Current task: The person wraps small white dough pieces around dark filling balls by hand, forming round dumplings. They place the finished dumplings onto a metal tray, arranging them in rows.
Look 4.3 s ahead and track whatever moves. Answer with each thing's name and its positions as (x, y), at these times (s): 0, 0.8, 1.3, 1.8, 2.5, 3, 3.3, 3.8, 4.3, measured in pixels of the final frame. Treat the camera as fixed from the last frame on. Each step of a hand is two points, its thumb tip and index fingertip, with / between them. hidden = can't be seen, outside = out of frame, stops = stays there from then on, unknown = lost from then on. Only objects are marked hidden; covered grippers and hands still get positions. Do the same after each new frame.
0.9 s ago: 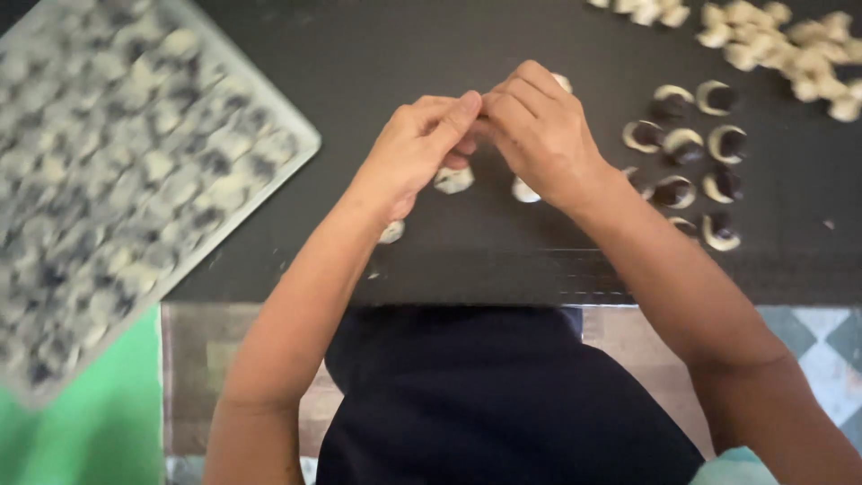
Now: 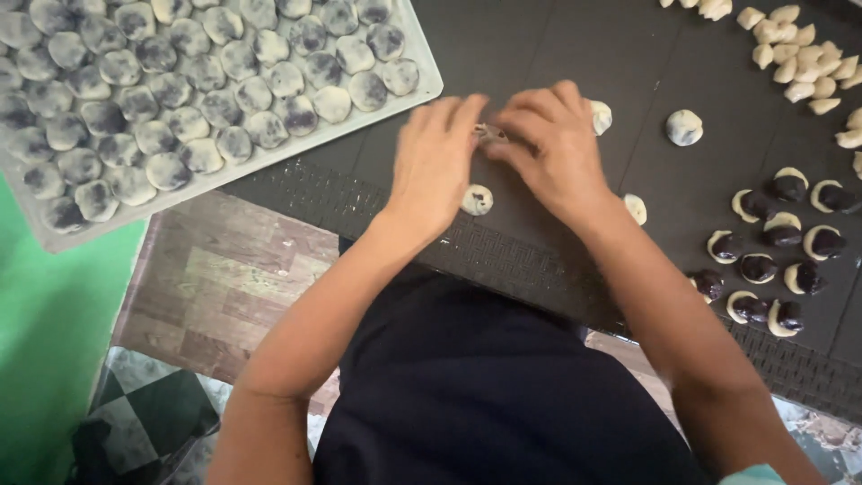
round white dumpling: (489, 132) (482, 135) (477, 137) (171, 74) outside hidden hidden hidden hidden
round white dumpling: (477, 201) (477, 201) (492, 201) (91, 92) outside hidden hidden hidden hidden
left hand: (476, 135)/(484, 102) (424, 159)/(426, 118) (465, 201)/(459, 195) (12, 106)/outside outside outside outside (56, 49)/(60, 16) (560, 167)/(553, 157)
right hand: (485, 142)/(499, 129) (425, 103)/(425, 26) (483, 143)/(481, 119) (174, 87)/(167, 65) outside outside outside (249, 23)/outside (611, 106)/(619, 87)

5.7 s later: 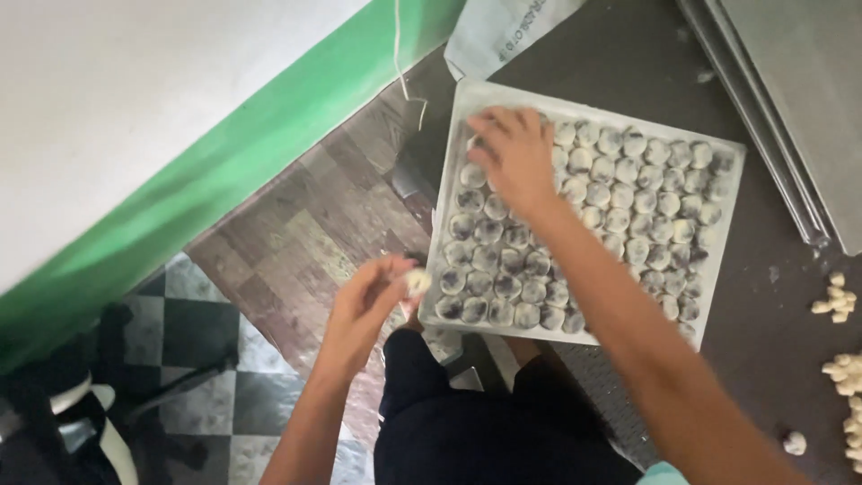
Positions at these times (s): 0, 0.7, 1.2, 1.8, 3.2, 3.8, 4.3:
metal tray of dumplings: (582, 218) (582, 218) (582, 218) (567, 216) (605, 225) stops
round white dumpling: (418, 282) (495, 107) hidden hidden hidden hidden hidden
left hand: (410, 277)/(412, 256) (496, 117)/(497, 95) (439, 201)/(433, 181) (433, 280)/(432, 268) (700, 374)/(715, 324) (716, 313)/(727, 260) (730, 263)/(742, 214)
right hand: (471, 152)/(474, 130) (562, 174)/(555, 154) (477, 155)/(509, 97) (729, 274)/(725, 275) (690, 379)/(720, 320) (700, 316)/(732, 260) (708, 272)/(744, 216)

